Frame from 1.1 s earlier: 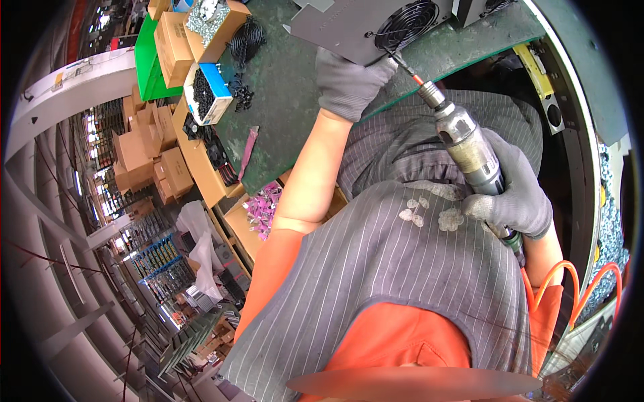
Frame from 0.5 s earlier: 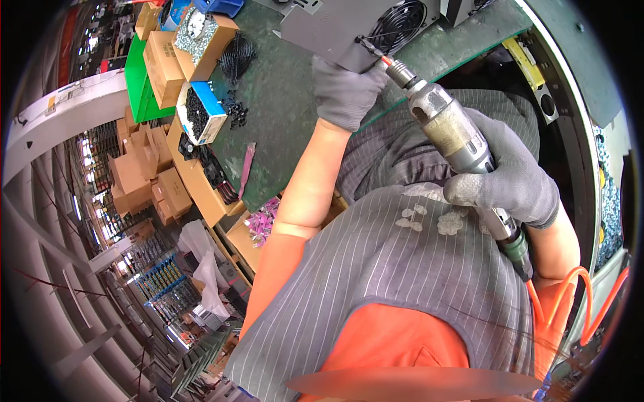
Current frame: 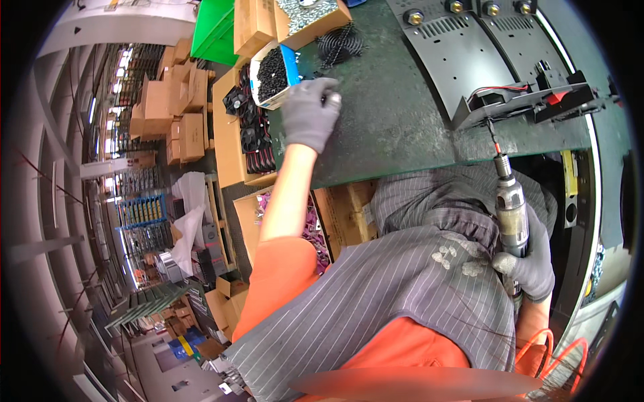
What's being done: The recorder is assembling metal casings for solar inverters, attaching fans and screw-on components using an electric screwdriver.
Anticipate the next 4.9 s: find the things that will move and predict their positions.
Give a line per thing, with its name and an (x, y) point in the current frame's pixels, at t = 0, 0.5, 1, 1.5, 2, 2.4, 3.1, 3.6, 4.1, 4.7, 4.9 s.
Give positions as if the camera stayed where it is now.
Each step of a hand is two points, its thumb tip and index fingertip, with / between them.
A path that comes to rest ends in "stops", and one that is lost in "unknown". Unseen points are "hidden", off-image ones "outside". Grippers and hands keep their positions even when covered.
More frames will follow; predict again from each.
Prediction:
power screwdriver with orange hose: (511, 209) (499, 213) (480, 217) (478, 222) (504, 221) (499, 206) (498, 206) (498, 204) (489, 221) (505, 231) (518, 234)
left hand: (339, 97)/(335, 86) (320, 76)/(317, 71) (389, 126)/(392, 119) (412, 142)/(418, 136) (416, 127)/(425, 88) (451, 135)/(457, 110) (310, 82)/(304, 78) (310, 74)/(302, 73) (425, 128)/(439, 140) (453, 133)/(456, 142) (463, 140)/(468, 141)
right hand: (495, 265)/(505, 207) (489, 256)/(497, 207) (468, 264)/(470, 208) (464, 268)/(468, 214) (484, 259)/(496, 212) (482, 237)/(489, 196) (491, 241)/(494, 203) (489, 240)/(492, 203) (473, 266)/(478, 214) (485, 270)/(486, 215) (508, 276)/(484, 227)

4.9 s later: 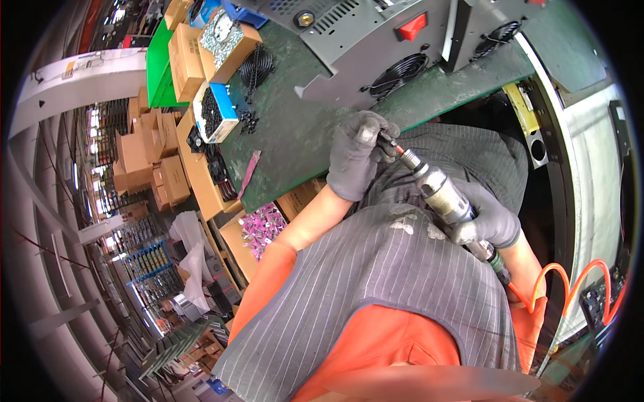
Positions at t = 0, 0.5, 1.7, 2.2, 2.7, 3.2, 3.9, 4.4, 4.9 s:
power screwdriver with orange hose: (446, 199) (483, 160) (490, 153) (561, 207) (556, 154) stops
grey metal inverter casing with fan: (354, 42) (354, 42) (345, 26) (354, 14) (352, 8) outside outside outside (372, 14)
grey metal inverter casing with fan: (478, 25) (478, 25) (478, 25) (478, 25) (478, 25) outside outside (485, 8) hidden
left hand: (371, 123)/(385, 120) (307, 57)/(319, 36) (361, 57)/(388, 26) (355, 57)/(386, 31) (377, 79)/(386, 12) (467, 27)/(430, 7) (462, 30)/(432, 8) (486, 16)/(441, 9) unknown
right hand: (459, 243)/(429, 198) (475, 194)/(470, 152) (484, 193)/(483, 154) (553, 193)/(549, 203) unknown

